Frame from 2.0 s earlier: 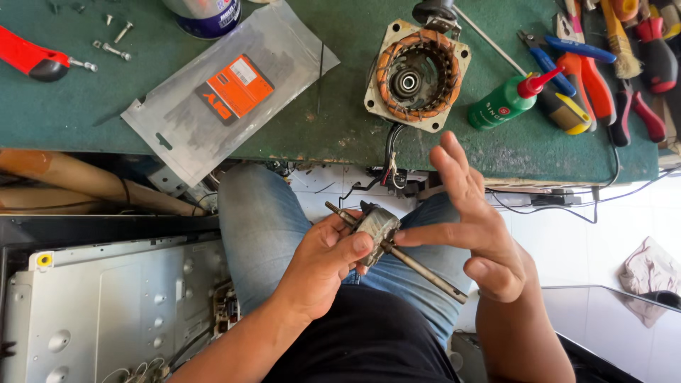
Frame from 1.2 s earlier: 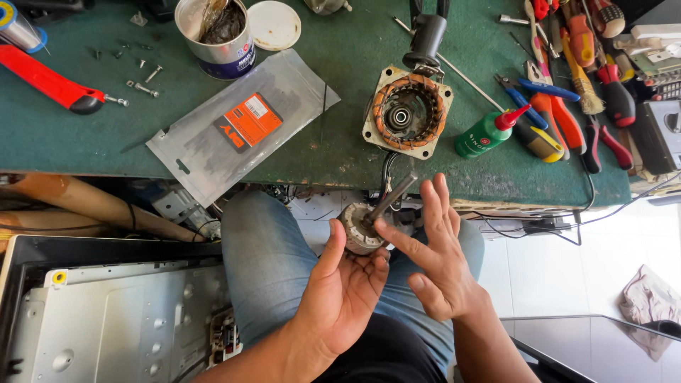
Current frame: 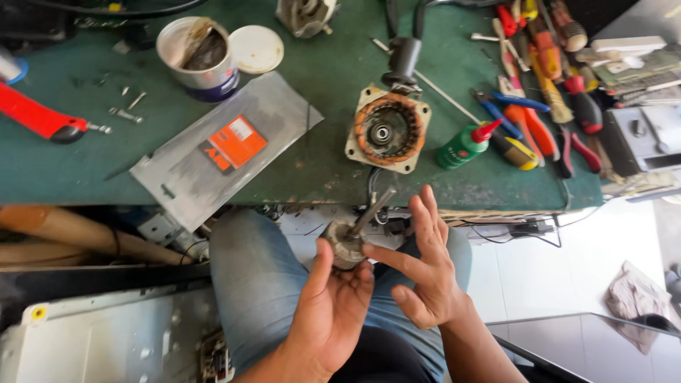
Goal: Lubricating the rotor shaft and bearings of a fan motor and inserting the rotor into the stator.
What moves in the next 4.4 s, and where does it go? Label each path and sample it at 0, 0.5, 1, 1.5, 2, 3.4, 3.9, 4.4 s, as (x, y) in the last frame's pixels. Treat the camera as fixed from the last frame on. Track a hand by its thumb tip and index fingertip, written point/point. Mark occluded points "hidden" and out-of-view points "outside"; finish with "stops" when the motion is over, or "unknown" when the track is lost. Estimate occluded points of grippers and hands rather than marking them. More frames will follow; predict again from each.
metal rotor with shaft: (345, 243) (326, 236) (318, 232) (316, 234) (316, 233) (321, 237) (322, 238) (331, 237)
green oil bottle with red nozzle: (465, 147) (465, 144) (414, 245) (390, 251) (389, 252) (386, 256) (393, 255) (456, 165)
left hand: (324, 248)/(350, 244) (334, 256)/(327, 244) (325, 244)/(314, 247) (330, 248)/(315, 234) (334, 251)/(309, 234) (333, 251)/(317, 242) (321, 245)/(334, 241) (305, 239)/(343, 235)
right hand: (399, 297)/(370, 255) (445, 158)/(490, 132) (404, 272)/(432, 228) (382, 266)/(398, 231) (383, 263)/(396, 231) (380, 267)/(393, 234) (385, 268)/(401, 232) (453, 176)/(501, 136)

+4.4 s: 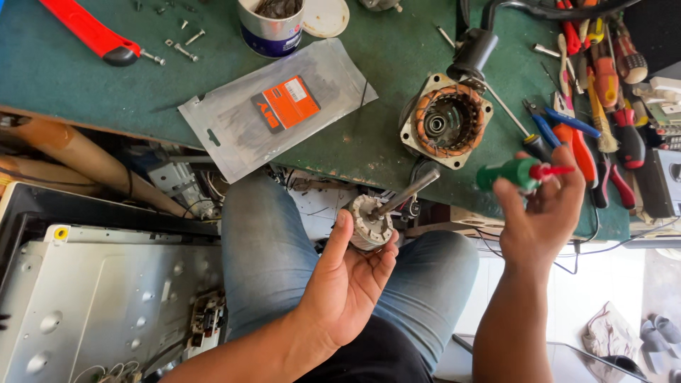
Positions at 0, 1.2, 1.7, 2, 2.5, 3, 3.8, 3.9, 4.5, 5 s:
metal rotor with shaft: (368, 221) (372, 231) (379, 229) (374, 226) (366, 225) (364, 225) (373, 228) (367, 222) (355, 156) (443, 102)
green oil bottle with red nozzle: (511, 176) (512, 153) stops
left hand: (344, 218)/(378, 222) (384, 253)/(360, 236) (360, 226)/(392, 230) (364, 235)/(383, 230) (377, 251)/(354, 227) (379, 253)/(349, 226) (365, 231)/(376, 232) (374, 238)/(348, 229) (374, 191)/(335, 146) (452, 141)/(438, 77)
right hand: (501, 186)/(561, 156) (416, 260)/(414, 230) (452, 288)/(420, 230) (446, 287)/(409, 234) (445, 298)/(416, 232) (423, 275)/(418, 218) (444, 250)/(449, 212) (450, 252)/(449, 207) (515, 205)/(524, 186) (487, 220)/(506, 200)

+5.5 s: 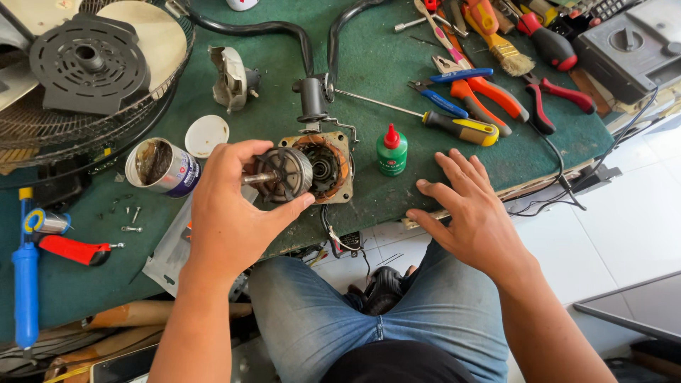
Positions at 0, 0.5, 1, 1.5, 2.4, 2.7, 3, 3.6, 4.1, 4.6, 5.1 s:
metal rotor with shaft: (283, 174) (294, 172) (297, 171) (306, 172) (304, 174) (295, 180) (294, 177) (262, 188) (282, 182) (322, 176) (318, 175)
green oil bottle with red nozzle: (392, 152) (392, 152) (392, 152) (392, 152) (393, 41) (385, 50) (380, 58) stops
motor stator housing with copper windings: (320, 167) (320, 167) (320, 167) (320, 167) (320, 167) (320, 167) (320, 167) (320, 173) (329, 168) (337, 171) (335, 169)
left hand: (306, 205)/(268, 154) (310, 209)/(291, 150) (308, 211)/(293, 146) (308, 210)/(311, 149) (324, 200)/(266, 160) (317, 203)/(261, 166) (315, 204)/(261, 163) (350, 224)/(275, 158) (284, 181)/(295, 157) (331, 207)/(317, 165) (331, 205)/(316, 161)
right hand: (413, 222)/(421, 193) (413, 223)/(423, 194) (411, 222)/(422, 194) (410, 223)/(422, 197) (378, 73)/outside unknown

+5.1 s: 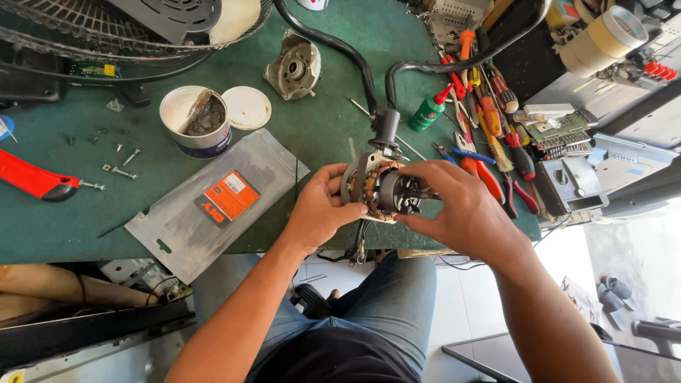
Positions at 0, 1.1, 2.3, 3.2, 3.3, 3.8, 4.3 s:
metal rotor with shaft: (398, 193) (407, 190) (413, 193) (377, 188) (373, 187) (372, 179) (370, 183)
motor stator housing with copper windings: (371, 187) (376, 191) (372, 190) (359, 181) (356, 181) stops
left hand: (367, 217)/(355, 174) (365, 218)/(352, 176) (362, 215)/(347, 174) (361, 211)/(339, 160) (357, 211)/(336, 161) (349, 204)/(324, 161) (332, 197)/(308, 160)
right hand: (404, 222)/(403, 176) (442, 203)/(440, 198) (434, 199)/(443, 206) (405, 195)/(404, 209) (413, 196)/(409, 208) (402, 241)/(413, 225) (387, 245)/(397, 228)

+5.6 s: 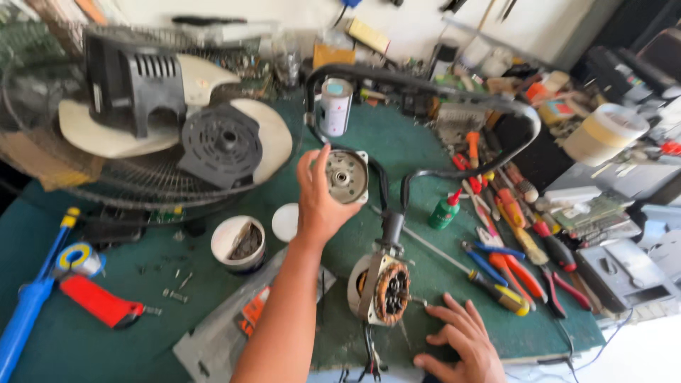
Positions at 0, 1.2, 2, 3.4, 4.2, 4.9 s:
green oil bottle with red nozzle: (445, 212) (468, 231) (433, 282) (431, 277) stops
right hand: (417, 366)/(436, 354) (456, 246)/(470, 226) (446, 293)/(431, 271) (444, 282)/(429, 267) stops

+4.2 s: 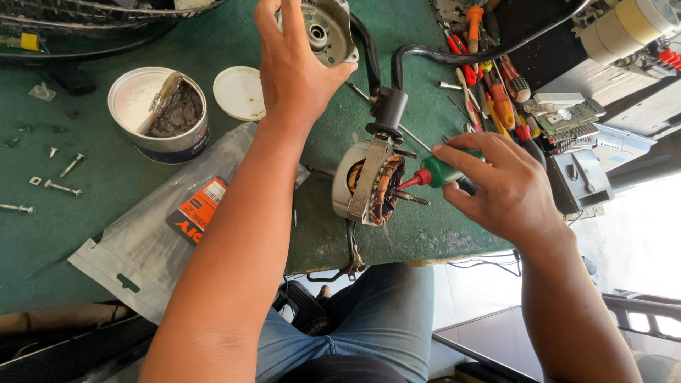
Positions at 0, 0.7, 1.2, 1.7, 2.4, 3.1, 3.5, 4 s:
green oil bottle with red nozzle: (444, 169) (444, 170) (457, 174) (490, 110) (443, 89) (441, 93) stops
metal motor end cover: (320, 32) (321, 31) (322, 21) (393, 9) (407, 28) (381, 0) (395, 21) (369, 13)
left hand: (352, 74)/outside (350, 73)/outside (356, 63)/outside (399, 57)/outside (406, 80)/(367, 45) (401, 61)/outside (400, 77)/outside outside
right hand: (452, 175)/(438, 158) (450, 180)/(437, 158) (442, 196)/(457, 179) (461, 145)/(488, 107) (415, 113)/(441, 91) (448, 91)/(451, 55) (430, 70)/(433, 41) (409, 36)/(413, 9)

